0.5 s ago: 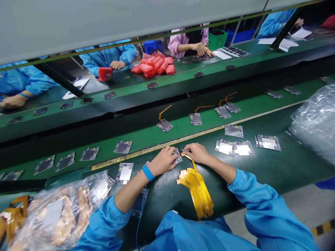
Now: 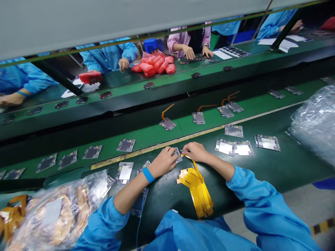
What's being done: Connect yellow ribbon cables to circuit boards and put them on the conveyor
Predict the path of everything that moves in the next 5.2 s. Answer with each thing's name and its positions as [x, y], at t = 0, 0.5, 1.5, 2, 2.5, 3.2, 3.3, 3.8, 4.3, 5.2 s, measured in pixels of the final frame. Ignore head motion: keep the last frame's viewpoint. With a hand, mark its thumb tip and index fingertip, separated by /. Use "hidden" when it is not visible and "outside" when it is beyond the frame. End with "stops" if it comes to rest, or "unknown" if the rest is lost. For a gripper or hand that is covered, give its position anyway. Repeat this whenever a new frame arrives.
grey circuit board: [176, 155] [175, 155] [174, 157] [172, 152] [165, 137] [165, 128] stops
grey circuit board: [126, 145] [126, 145] [126, 145] [126, 145] [126, 145] [146, 141] [147, 140] [174, 157] stops
yellow ribbon cable: [195, 164] [194, 164] [195, 166] [192, 148] [183, 126] [172, 114] stops
yellow ribbon cable: hidden hidden hidden hidden hidden hidden hidden hidden [200, 175] [193, 164]
left hand: [176, 162]/[177, 159] [176, 162]/[181, 158] [172, 163]/[176, 155] [172, 159]/[171, 148] [166, 144]/[162, 132] [144, 144]/[151, 135] [146, 143]/[152, 134] [174, 162]/[177, 150] [173, 161]/[178, 157] [172, 161]/[176, 157]
right hand: [183, 153]/[183, 154] [182, 152]/[182, 154] [183, 150]/[182, 152] [197, 146]/[197, 148] [203, 145]/[203, 148] [192, 172]/[190, 169] [192, 172]/[191, 170] [191, 165]/[191, 167] [190, 166]/[191, 167] [183, 152]/[182, 153]

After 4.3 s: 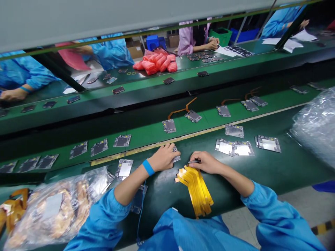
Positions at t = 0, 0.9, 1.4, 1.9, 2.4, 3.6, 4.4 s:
grey circuit board: [174, 155] [174, 154] [174, 154] [174, 154] [174, 153] [178, 123] [178, 123]
grey circuit board: [122, 141] [122, 141] [122, 141] [122, 141] [122, 141] [149, 134] [170, 148]
yellow ribbon cable: [199, 174] [191, 164] [192, 164] [192, 163] [194, 165] [181, 109] [181, 109]
left hand: [172, 160]/[178, 156] [172, 159]/[175, 155] [172, 159]/[175, 155] [173, 159]/[178, 155] [174, 159]/[180, 155] [154, 134]/[154, 125] [168, 154]/[173, 142]
right hand: [190, 165]/[190, 166] [183, 151]/[182, 151] [183, 151]/[182, 152] [183, 151]/[182, 152] [181, 149]/[181, 151] [189, 151]/[190, 150] [188, 164]/[188, 164]

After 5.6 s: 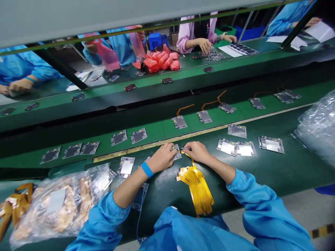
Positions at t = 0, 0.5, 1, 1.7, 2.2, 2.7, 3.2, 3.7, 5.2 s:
grey circuit board: [175, 153] [175, 152] [175, 152] [174, 152] [175, 152] [175, 152] [175, 153] [194, 119] [194, 119]
grey circuit board: [139, 135] [139, 135] [139, 135] [139, 135] [139, 135] [139, 135] [139, 135] [166, 128] [176, 151]
yellow ribbon cable: [194, 163] [193, 163] [193, 163] [191, 163] [191, 164] [193, 165] [195, 162] [195, 107] [195, 107]
left hand: [172, 157]/[175, 155] [172, 158]/[175, 156] [173, 158]/[180, 154] [174, 158]/[181, 154] [175, 158]/[181, 155] [176, 158]/[181, 156] [171, 157]/[175, 150] [167, 132]/[166, 124] [175, 157]/[181, 152]
right hand: [183, 151]/[183, 151] [184, 151]/[184, 152] [183, 151]/[183, 151] [182, 151]/[181, 152] [182, 151]/[181, 152] [181, 151]/[180, 152] [190, 141]/[189, 144] [193, 157]/[194, 155] [188, 154]/[189, 155]

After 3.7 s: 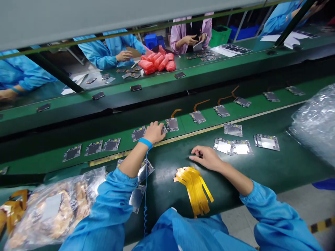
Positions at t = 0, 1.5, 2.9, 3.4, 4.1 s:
grey circuit board: [161, 130] [170, 152] stops
left hand: [164, 133]/[163, 125] [173, 158]/[179, 153] [172, 157]/[174, 154] [173, 157]/[176, 154] [173, 157]/[179, 153]
right hand: [190, 158]/[192, 156] [186, 154]/[186, 155] [181, 149]/[182, 150] [181, 149]/[182, 151] [180, 149]/[179, 150]

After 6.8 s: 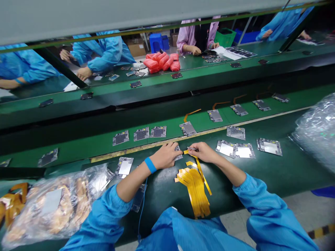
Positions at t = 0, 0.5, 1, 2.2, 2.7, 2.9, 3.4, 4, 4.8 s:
grey circuit board: [176, 153] [177, 153] [176, 152] [176, 152] [175, 152] [175, 152] [175, 152] [176, 151] [160, 140]
grey circuit board: [159, 132] [159, 132] [159, 132] [159, 132] [159, 132] [159, 132] [159, 132] [159, 132] [188, 124]
yellow ribbon cable: [199, 165] [196, 164] [194, 163] [195, 163] [196, 163] [196, 163] [196, 163] [196, 163] [179, 142]
left hand: [175, 158]/[181, 154] [174, 157]/[176, 154] [175, 158]/[176, 155] [175, 158]/[178, 155] [176, 158]/[178, 155] [176, 158]/[181, 153] [176, 158]/[182, 153] [176, 158]/[182, 153] [160, 147]/[169, 136]
right hand: [189, 152]/[189, 153] [187, 150]/[189, 154] [188, 150]/[188, 154] [186, 150]/[187, 154] [186, 150]/[186, 154] [185, 150]/[185, 154] [183, 147]/[184, 149] [183, 150]/[184, 150] [196, 128]/[194, 124]

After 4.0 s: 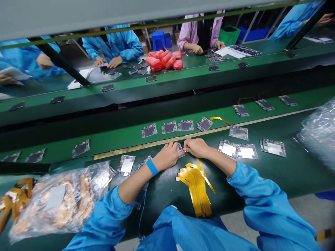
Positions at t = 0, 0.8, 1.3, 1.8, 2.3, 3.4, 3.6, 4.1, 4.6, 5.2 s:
grey circuit board: [178, 150] [162, 138] [121, 127] stops
grey circuit board: [186, 125] [190, 124] [194, 122] [201, 142] stops
grey circuit board: [169, 128] [169, 128] [169, 128] [169, 128] [181, 124] [170, 173] stops
grey circuit board: [149, 130] [149, 130] [149, 130] [153, 125] [165, 148] [165, 151] [166, 150] [164, 148] stops
yellow ribbon cable: [199, 162] [182, 141] [139, 117] stops
yellow ribbon cable: hidden hidden hidden hidden hidden hidden [198, 171] [196, 162] [200, 157] [194, 157]
left hand: [177, 157]/[184, 152] [162, 146]/[170, 135] [147, 132]/[146, 122] [158, 134]/[164, 124] [166, 156]/[173, 144] [172, 161]/[174, 153] [174, 156]/[177, 149] [173, 152]/[179, 145] [173, 151]/[179, 147] [173, 151]/[174, 150]
right hand: [185, 149]/[185, 149] [198, 128]/[196, 123] [199, 127]/[195, 116] [206, 146]/[198, 134] [188, 129]/[182, 121] [190, 163]/[187, 161] [192, 165]/[190, 165] [189, 151]/[188, 152] [187, 145]/[187, 147] [182, 143]/[184, 145]

